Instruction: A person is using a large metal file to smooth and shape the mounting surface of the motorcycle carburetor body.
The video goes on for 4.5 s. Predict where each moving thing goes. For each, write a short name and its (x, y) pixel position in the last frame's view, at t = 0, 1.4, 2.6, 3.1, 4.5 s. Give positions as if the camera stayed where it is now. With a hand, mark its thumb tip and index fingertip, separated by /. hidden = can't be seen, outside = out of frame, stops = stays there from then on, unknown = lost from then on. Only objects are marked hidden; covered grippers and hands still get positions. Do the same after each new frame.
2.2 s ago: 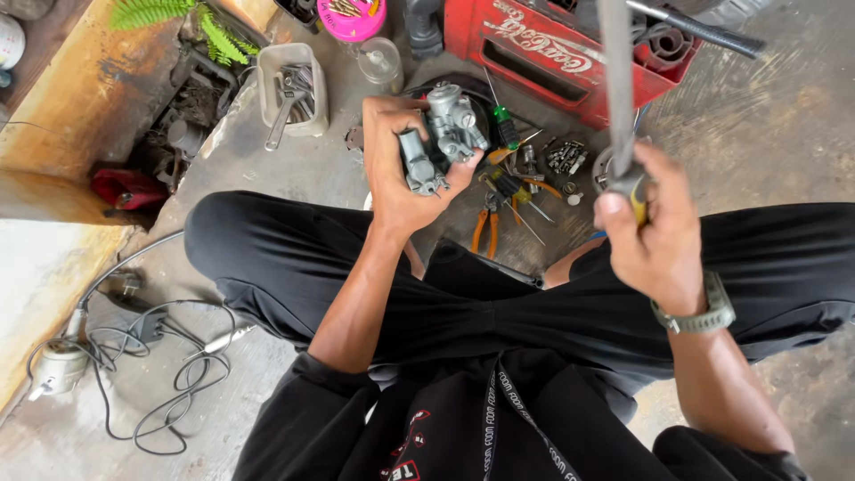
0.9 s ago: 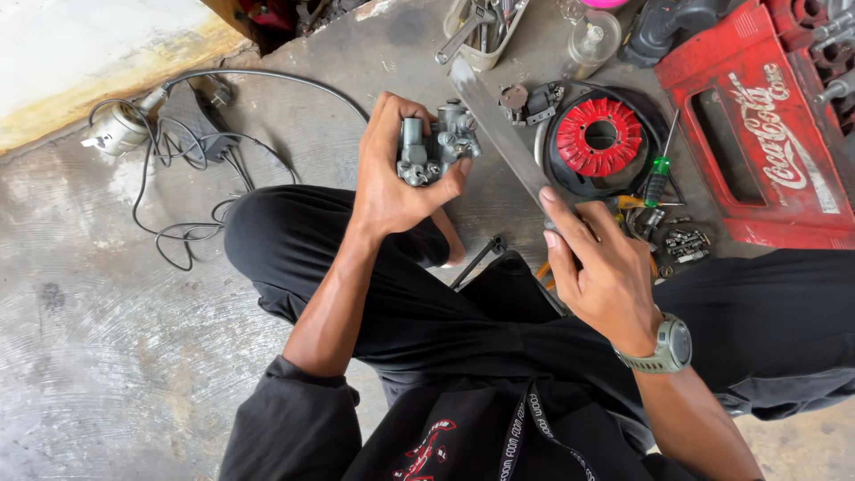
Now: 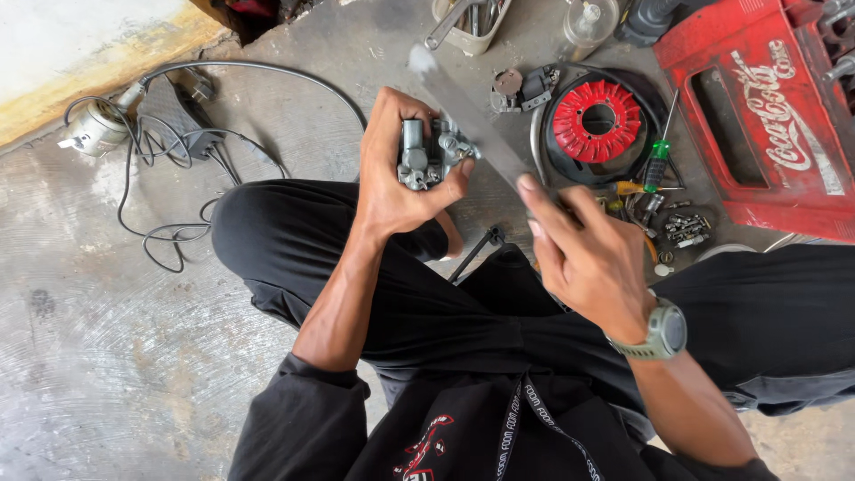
large flat metal file: (486, 138) (482, 100) (488, 123) (492, 131) (478, 84)
gray metal carburetor body: (433, 152) (445, 160) (450, 161) (460, 164) (454, 157)
left hand: (470, 170)/(425, 145) (475, 187)/(438, 160) (483, 184)/(444, 155) (493, 185)/(452, 158) (484, 187)/(448, 156)
right hand: (542, 227)/(517, 187) (549, 202)/(529, 163) (551, 208)/(532, 175) (551, 214)/(532, 181) (549, 179)/(526, 135)

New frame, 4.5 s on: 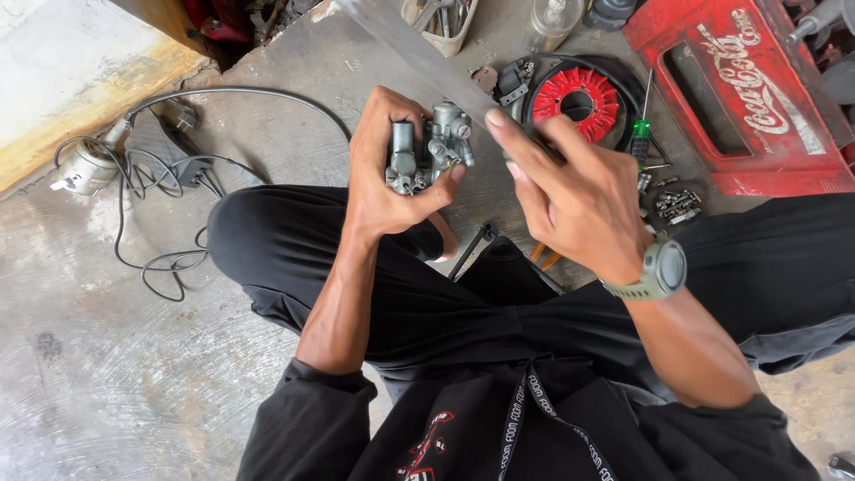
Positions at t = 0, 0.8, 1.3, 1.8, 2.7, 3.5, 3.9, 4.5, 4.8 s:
large flat metal file: (445, 77) (435, 102) (470, 108) (473, 129) (450, 112) (468, 117) (473, 127) (462, 103) (454, 107)
gray metal carburetor body: (427, 151) (429, 158) (430, 155) (424, 158) (432, 160) (430, 157) (432, 156) (443, 162) (440, 166)
left hand: (461, 178)/(422, 150) (463, 178)/(424, 155) (460, 183)/(425, 151) (458, 178)/(421, 153) (467, 180)/(428, 156) (464, 175)/(426, 150) (467, 174)/(427, 151) (475, 186)/(438, 156) (470, 189)/(433, 159)
right hand: (525, 164)/(496, 123) (526, 178)/(484, 146) (542, 195)/(518, 160) (540, 215)/(516, 176) (523, 197)/(494, 157) (537, 202)/(510, 164) (543, 204)/(514, 172) (540, 187)/(512, 155) (540, 188)/(505, 156)

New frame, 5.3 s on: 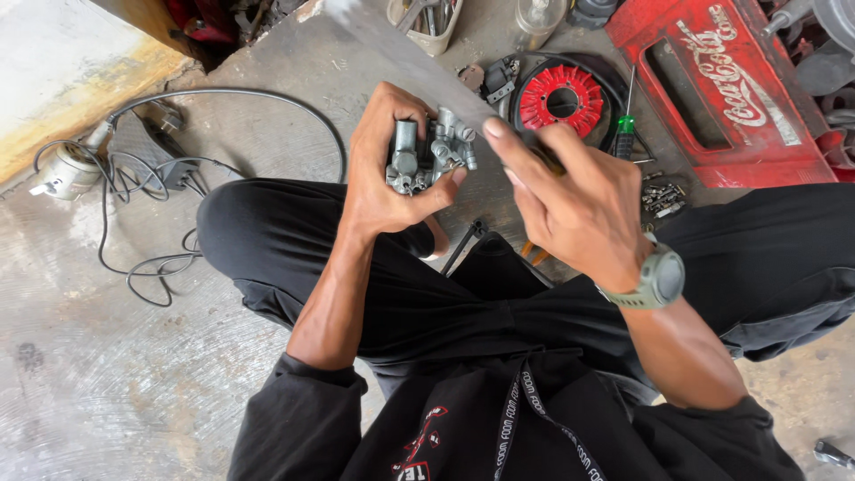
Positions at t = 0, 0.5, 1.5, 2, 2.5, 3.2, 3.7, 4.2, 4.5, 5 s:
large flat metal file: (441, 86) (462, 95) (488, 134) (488, 135) (471, 113) (485, 115) (487, 131) (479, 123) (501, 113) (499, 122)
right hand: (520, 167)/(495, 134) (539, 184)/(512, 150) (557, 210)/(533, 179) (555, 209)/(531, 178) (547, 191)/(514, 158) (553, 200)/(529, 164) (549, 211)/(526, 176) (540, 205)/(517, 166) (559, 204)/(539, 165) (558, 207)/(538, 169)

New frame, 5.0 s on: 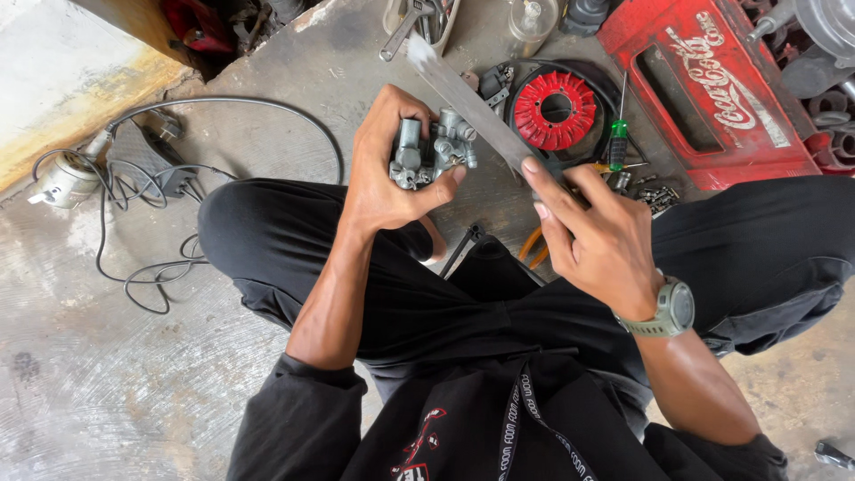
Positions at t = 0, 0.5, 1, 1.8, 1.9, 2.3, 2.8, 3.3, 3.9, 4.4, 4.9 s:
large flat metal file: (490, 126) (482, 131) (470, 113) (469, 123) (453, 90) (463, 106) (476, 72) (476, 71) (497, 130) (501, 139) (488, 128)
right hand: (550, 208)/(529, 170) (542, 209)/(521, 175) (535, 193)/(510, 157) (531, 202)/(508, 167) (521, 178)/(497, 138) (529, 189)/(503, 153) (537, 176)/(517, 128) (539, 168)/(518, 127) (551, 211)/(534, 175) (554, 215)/(536, 182) (545, 205)/(523, 171)

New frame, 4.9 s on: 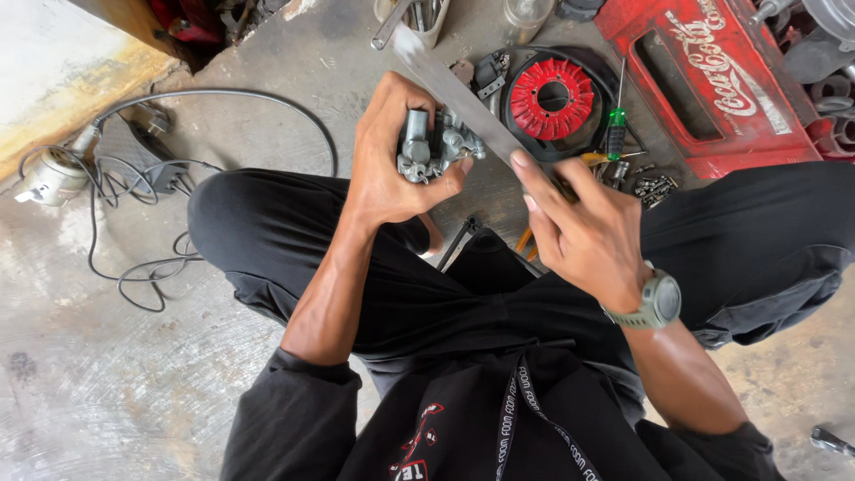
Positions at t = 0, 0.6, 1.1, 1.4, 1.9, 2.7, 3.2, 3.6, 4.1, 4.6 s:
large flat metal file: (480, 119) (453, 85) (455, 81) (474, 112) (472, 97) (469, 106) (459, 85) (521, 78) (477, 103) (453, 84)
left hand: (463, 168)/(430, 144) (472, 170)/(434, 138) (479, 177)/(439, 143) (469, 166)/(429, 136) (475, 174)/(438, 139) (470, 167)/(441, 139) (475, 171)/(447, 139) (481, 160)/(439, 130) (493, 172)/(440, 138) (490, 166)/(435, 135)
right hand: (539, 198)/(517, 163) (519, 178)/(490, 137) (526, 177)/(495, 134) (533, 200)/(505, 160) (533, 186)/(502, 147) (529, 192)/(509, 155) (522, 176)/(500, 132) (557, 191)/(554, 146) (528, 194)/(515, 156) (527, 177)/(499, 136)

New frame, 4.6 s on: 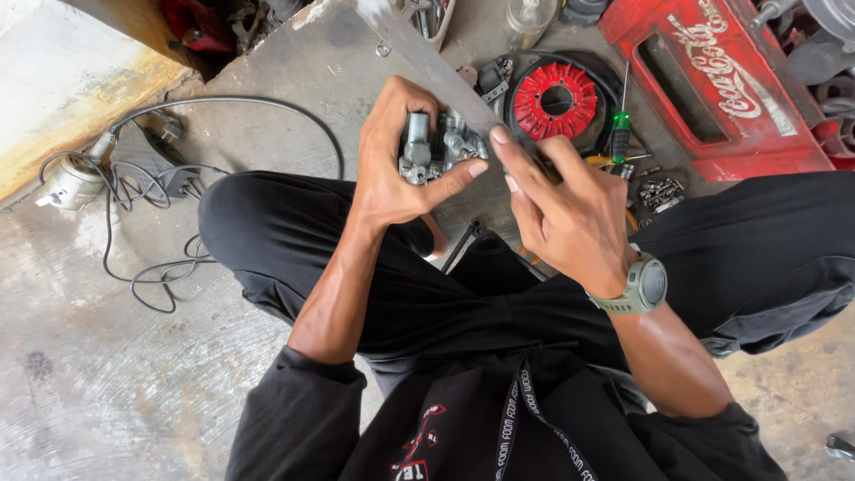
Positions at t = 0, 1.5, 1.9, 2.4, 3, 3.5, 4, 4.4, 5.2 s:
large flat metal file: (453, 91) (458, 87) (463, 109) (461, 100) (463, 106) (460, 95) (458, 89) (477, 120) (471, 118)
right hand: (526, 180)/(497, 141) (529, 176)/(503, 135) (531, 193)/(503, 156) (527, 186)/(505, 149) (536, 192)/(506, 156) (527, 183)/(503, 146) (535, 180)/(504, 140) (544, 201)/(516, 162) (537, 201)/(512, 165)

